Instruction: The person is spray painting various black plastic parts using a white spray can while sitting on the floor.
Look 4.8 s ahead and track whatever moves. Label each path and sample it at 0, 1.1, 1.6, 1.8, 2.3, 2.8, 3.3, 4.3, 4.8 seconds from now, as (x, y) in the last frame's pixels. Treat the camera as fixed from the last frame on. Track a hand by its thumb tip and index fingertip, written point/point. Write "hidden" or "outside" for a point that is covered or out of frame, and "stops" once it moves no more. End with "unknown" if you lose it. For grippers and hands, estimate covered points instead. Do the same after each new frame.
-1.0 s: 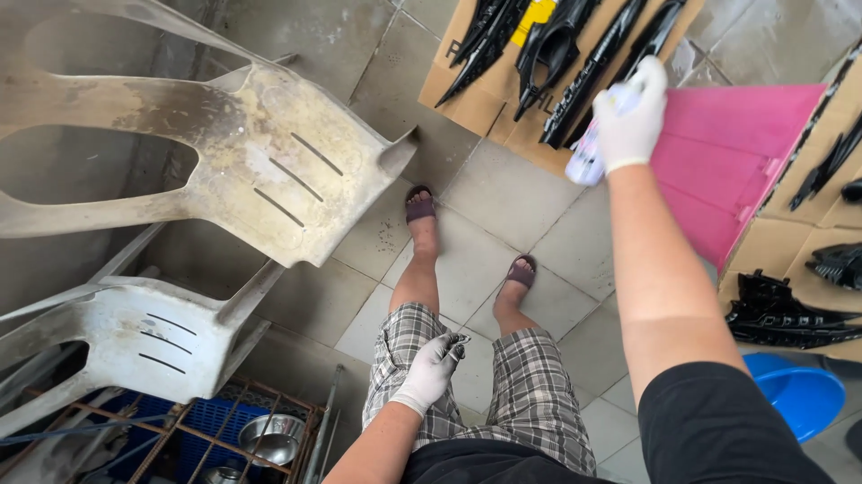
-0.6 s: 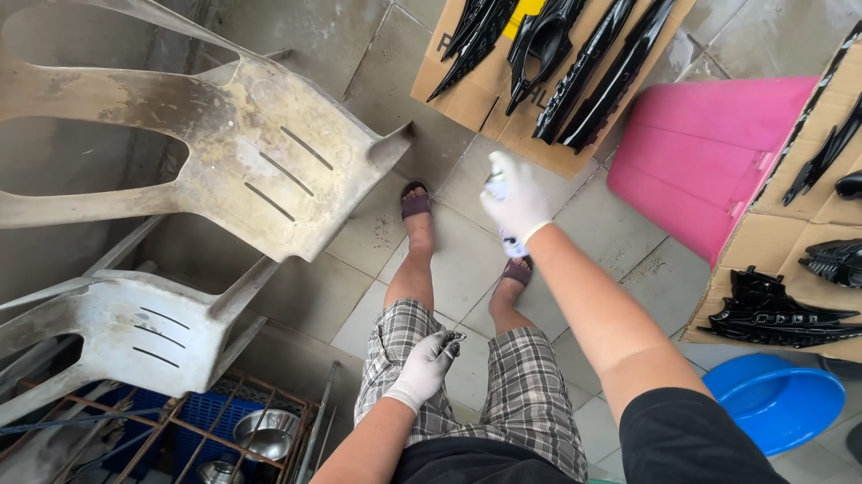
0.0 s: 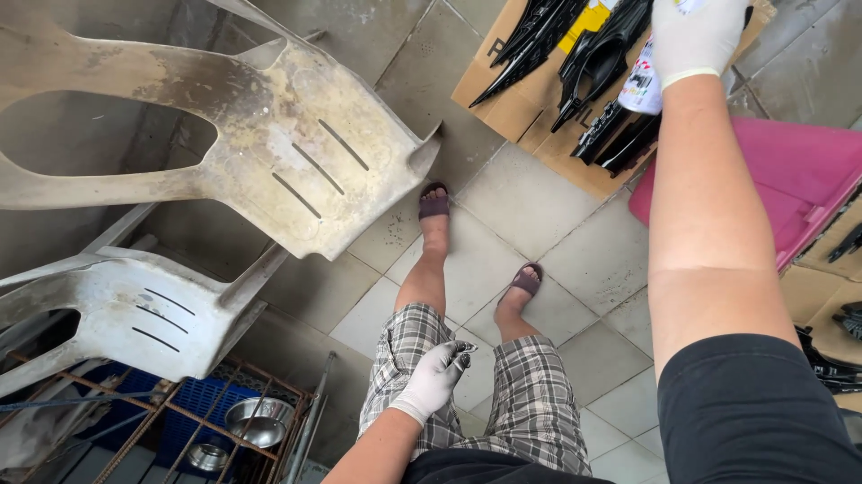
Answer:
white spray paint can: (656, 62) (654, 65) (525, 234) (527, 276) (693, 366) (703, 422) (693, 475) outside outside
left hand: (467, 353)/(470, 361) (468, 347)/(471, 356) (467, 343)/(471, 351) (466, 338)/(473, 342) (374, 298)/(385, 292) (405, 339)/(402, 332) (552, 369)/(538, 351) (422, 393)/(410, 380) (467, 422)/(463, 410)
right hand: outside (656, 20)/outside (509, 205)/(516, 173) (508, 252)/(520, 211) (705, 330)/(742, 275) (721, 395)/(745, 346) (694, 446)/(738, 418) outside outside

